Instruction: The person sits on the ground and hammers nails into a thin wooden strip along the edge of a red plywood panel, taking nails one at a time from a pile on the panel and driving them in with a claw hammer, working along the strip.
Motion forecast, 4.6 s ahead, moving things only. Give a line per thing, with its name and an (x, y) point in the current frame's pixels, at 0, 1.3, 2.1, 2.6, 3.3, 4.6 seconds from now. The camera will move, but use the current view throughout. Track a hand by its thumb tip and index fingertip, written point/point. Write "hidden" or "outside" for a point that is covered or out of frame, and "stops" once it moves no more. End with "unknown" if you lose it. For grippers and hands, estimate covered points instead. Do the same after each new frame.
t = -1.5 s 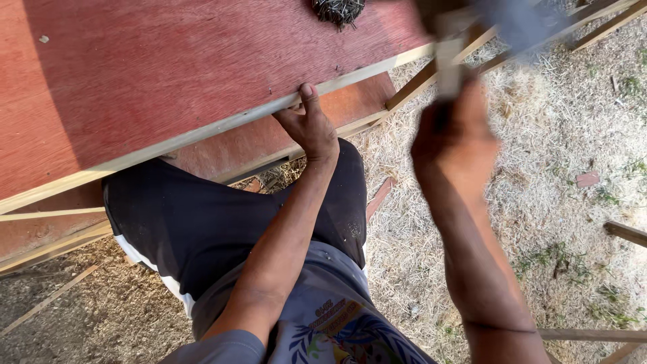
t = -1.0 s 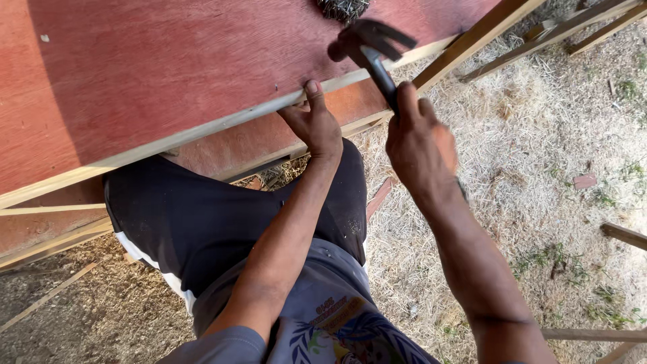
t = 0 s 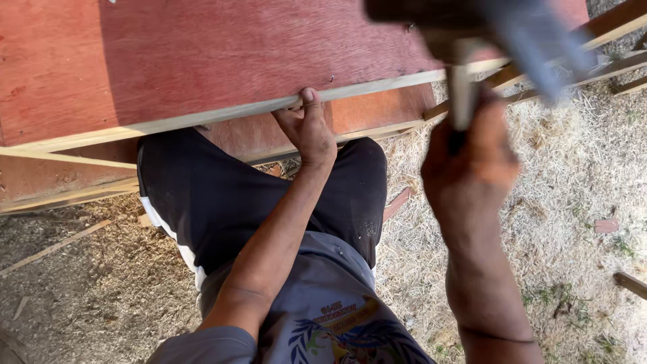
claw hammer with black grip: (461, 89) (374, 105) (360, 92) (368, 48) (390, 56) (447, 33)
left hand: (309, 87)/(280, 75) (307, 89)/(279, 75) (364, 80)/(367, 76) (359, 101)/(356, 81) (328, 56)/(330, 35) outside
right hand: (442, 113)/(449, 87) (394, 127)/(405, 106) (334, 150)/(332, 154) (330, 119)/(325, 110) (344, 111)/(349, 103) (395, 84)/(417, 68)

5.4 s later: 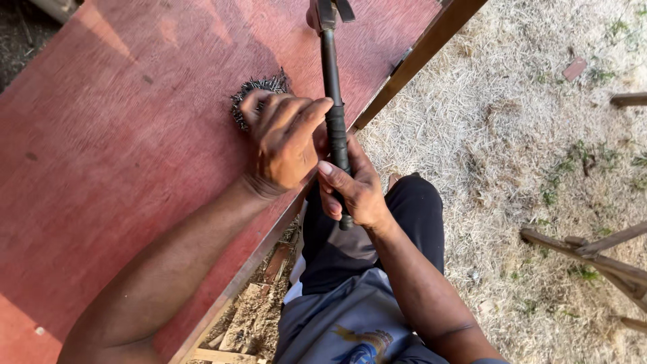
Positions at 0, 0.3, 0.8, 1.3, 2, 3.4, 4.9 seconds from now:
claw hammer with black grip: (333, 96) (345, 97) (421, 91) (420, 90) (411, 89) (421, 87) (390, 142)
small steel nail: hidden hidden hidden (384, 23) (401, 39) (401, 32) (401, 32)
left hand: (323, 119)/(327, 101) (325, 93)/(333, 83) (395, 36)/(404, 30) (390, 43)/(396, 37) (401, 49)/(402, 47) (402, 88)/(393, 23) unknown
right hand: (323, 166)/(323, 146) (333, 171)/(335, 138) (397, 145)/(402, 132) (395, 147)/(411, 135) (388, 144)/(399, 144) (390, 144)/(399, 143) (368, 190)/(368, 184)

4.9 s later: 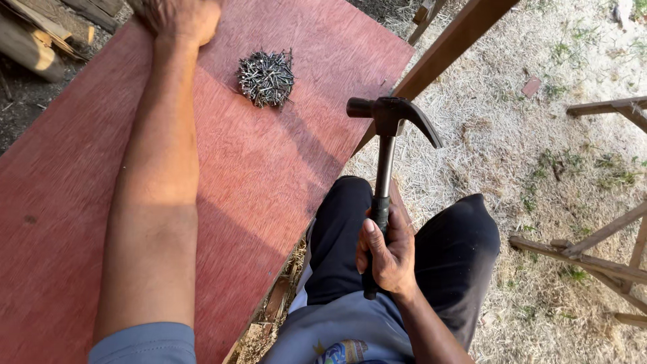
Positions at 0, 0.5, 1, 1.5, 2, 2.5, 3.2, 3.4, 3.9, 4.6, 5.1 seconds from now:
claw hammer with black grip: (383, 174) (365, 171) (373, 182) (387, 193) (387, 191) (401, 165) (428, 113) (421, 116) (380, 175) (380, 188) (384, 185)
right hand: (368, 222)/(367, 215) (352, 220)/(351, 217) (351, 225)/(352, 222) (353, 212)/(355, 219) (355, 212)/(358, 218) (372, 202)/(374, 203) (408, 167)/(455, 127) (403, 175)/(435, 135) (360, 219)/(379, 192) (356, 220)/(354, 214) (361, 215)/(363, 207)

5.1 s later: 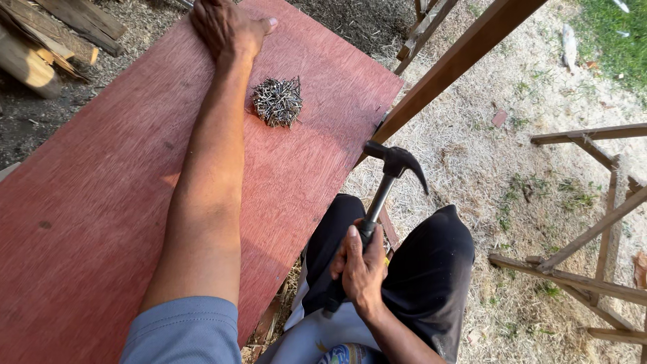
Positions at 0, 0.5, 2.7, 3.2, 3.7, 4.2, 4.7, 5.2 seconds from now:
claw hammer with black grip: (377, 202) (405, 140) (384, 143) (402, 131) (380, 134) (356, 135) (355, 119) (285, 33)
small steel nail: hidden hidden hidden hidden hidden (271, 66) (220, 13) (232, 16)
left hand: (275, 18)/outside (278, 20)/outside (305, 56)/(296, 43) (369, 142)/(366, 123) (347, 119)/(343, 117) (277, 66)/(273, 62) (220, 14)/(219, 5) (230, 21)/(230, 21)
right hand: (356, 229)/(358, 223) (402, 177)/(424, 151) (381, 170)/(396, 147) (398, 168)/(407, 142) (381, 163)/(384, 143) (357, 166)/(365, 141) (350, 147)/(361, 125) (285, 52)/(293, 34)

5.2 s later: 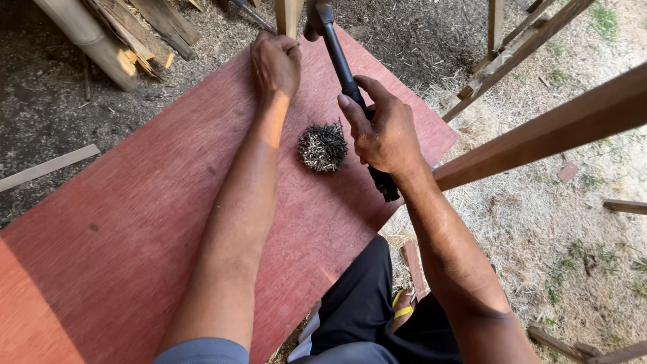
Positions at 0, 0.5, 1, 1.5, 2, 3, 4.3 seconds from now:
claw hammer with black grip: (346, 79) (336, 83) (343, 82) (348, 69) (349, 72) (382, 44) (383, 151)
left hand: (295, 49)/(296, 49) (298, 52)/(297, 50) (297, 50)/(298, 52) (284, 51)/(276, 30) (280, 52)/(279, 30) (272, 50)/(256, 24) (324, 104)/(329, 99)
right hand: (342, 100)/(353, 79) (335, 95)/(342, 80) (342, 96)/(345, 81) (349, 95)/(350, 72) (347, 79)/(348, 59) (363, 39)/(375, 48) (375, 165)/(378, 171)

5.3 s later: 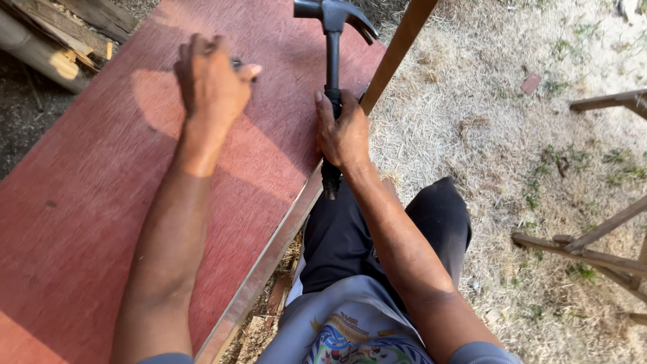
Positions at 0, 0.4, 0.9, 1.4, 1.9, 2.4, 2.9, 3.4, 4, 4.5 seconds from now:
claw hammer with black grip: (333, 79) (313, 76) (317, 75) (346, 87) (357, 77) (354, 79) (364, 68) (367, 57) (339, 78) (342, 85)
small steel nail: hidden hidden (239, 51) (294, 42) (312, 51) (314, 53) (316, 55) (317, 57) hidden hidden
left hand: (252, 74)/(228, 50) (222, 74)/(223, 83) (248, 54)/(242, 49) (298, 42)/(300, 37) (314, 52)/(314, 54) (317, 53)/(316, 56) (313, 55)/(316, 59) (298, 55)/(305, 41) (297, 52)/(299, 39) (288, 52)/(294, 38)
right hand: (317, 93)/(325, 102) (304, 103)/(318, 103) (306, 101)/(319, 104) (335, 119)/(351, 112) (355, 101)/(368, 96) (351, 104)/(365, 95) (356, 100)/(369, 87) (357, 87)/(373, 74) (341, 102)/(352, 92) (340, 111)/(350, 106)

